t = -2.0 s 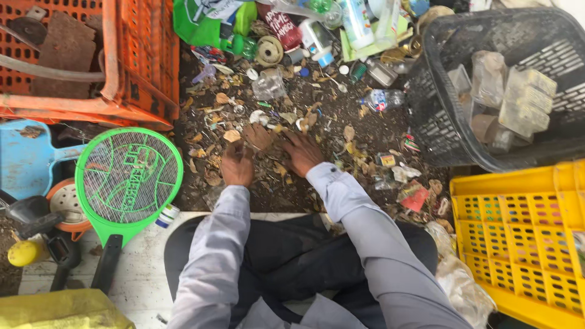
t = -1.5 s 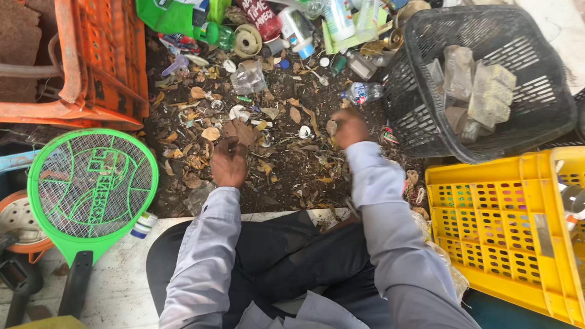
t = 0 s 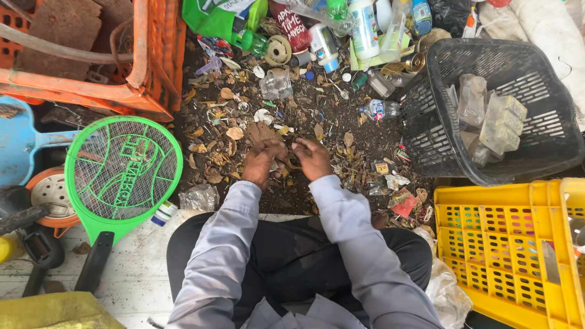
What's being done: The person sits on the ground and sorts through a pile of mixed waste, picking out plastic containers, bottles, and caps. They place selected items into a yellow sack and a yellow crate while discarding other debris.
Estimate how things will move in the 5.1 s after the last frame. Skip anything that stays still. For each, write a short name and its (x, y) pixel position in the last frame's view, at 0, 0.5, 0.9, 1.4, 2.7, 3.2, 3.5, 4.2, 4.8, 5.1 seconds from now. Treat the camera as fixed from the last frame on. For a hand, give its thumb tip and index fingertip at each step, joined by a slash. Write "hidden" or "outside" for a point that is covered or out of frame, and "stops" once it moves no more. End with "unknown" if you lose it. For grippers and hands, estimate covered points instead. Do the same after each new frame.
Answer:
flat rusty brown scrap: (262, 136) (260, 135) (259, 134) (275, 138) hidden hidden hidden hidden hidden hidden
left hand: (281, 148)/(281, 144) (274, 148)/(273, 142) (271, 147)/(269, 143) (280, 141)/(288, 136) (272, 145)/(264, 132) (313, 166)/(315, 156) (312, 148)/(291, 131) (367, 181)/(359, 165) (317, 182)/(294, 171) (312, 173)/(284, 166)
right hand: (297, 150)/(297, 144) (319, 158)/(321, 150) (309, 154)/(308, 146) (317, 157)/(303, 158) (312, 174)/(315, 160) (381, 142)/(380, 136) (400, 140)/(398, 134) (389, 134)/(388, 129) (425, 125)/(417, 124) (427, 128)/(418, 127)

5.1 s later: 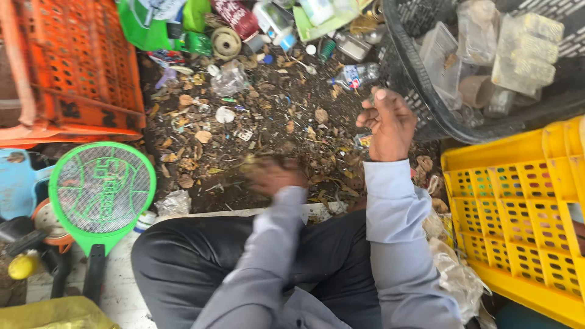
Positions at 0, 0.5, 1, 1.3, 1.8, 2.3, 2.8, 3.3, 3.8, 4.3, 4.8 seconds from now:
round white plastic lid: (225, 114) (225, 114) (222, 113) (271, 121) (281, 133) (291, 145) (301, 158) stops
small green plastic piece: hidden hidden hidden hidden hidden hidden (273, 119) (273, 119) (273, 119) (281, 118) (272, 136)
left hand: (291, 160)/(261, 157) (214, 146)/(186, 153) (228, 108)/(203, 99) (273, 125)/(262, 116) (277, 97)/(259, 88) (244, 144)/(253, 149) (214, 131)/(243, 133) (236, 135)/(237, 139) (259, 163)/(259, 159) (258, 153)/(256, 152) (242, 135)/(246, 131)
right hand: (380, 93)/(374, 93) (364, 102)/(361, 102) (346, 108)/(347, 100) (320, 109)/(321, 102) (323, 106)/(324, 98) (281, 154)/(277, 136) (308, 125)/(311, 122) (280, 167)/(266, 163) (302, 142)/(295, 128) (297, 124)/(297, 120) (284, 134)/(280, 130)

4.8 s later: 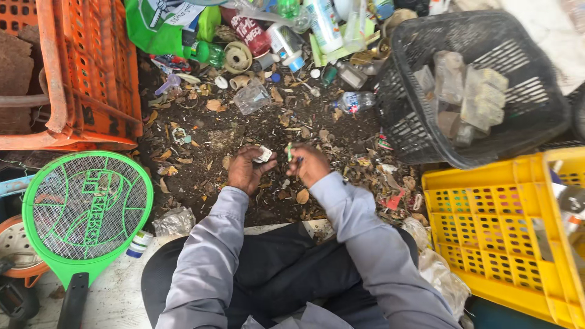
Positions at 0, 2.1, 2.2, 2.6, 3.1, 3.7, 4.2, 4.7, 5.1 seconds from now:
small white perforated plastic piece: (264, 154) (257, 166) (274, 180) (291, 209) hidden hidden hidden hidden hidden
left hand: (258, 150)/(261, 146) (248, 158)/(253, 163) (269, 172)/(269, 179) (254, 170)/(280, 174) (245, 163)/(280, 165) (268, 169)/(294, 175) (262, 159)/(243, 150) (207, 137)/(213, 139) (232, 132)/(238, 132)
right hand: (295, 150)/(290, 147) (290, 179)/(274, 180) (289, 176)/(273, 179) (303, 183)/(283, 189) (478, 217)/(479, 197) (284, 208)/(280, 193) (459, 228)/(463, 205) (263, 224)/(245, 214) (347, 193)/(340, 179)

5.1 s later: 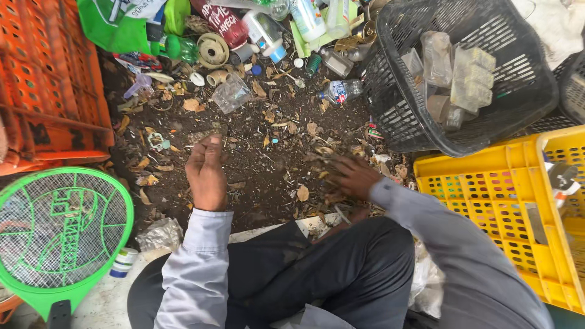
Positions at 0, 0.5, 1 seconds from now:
left hand: (215, 139)/(221, 138) (236, 147)/(235, 147) (248, 142)/(248, 145)
right hand: (337, 191)/(329, 177) (272, 155)/(265, 133) (384, 219)/(385, 187)

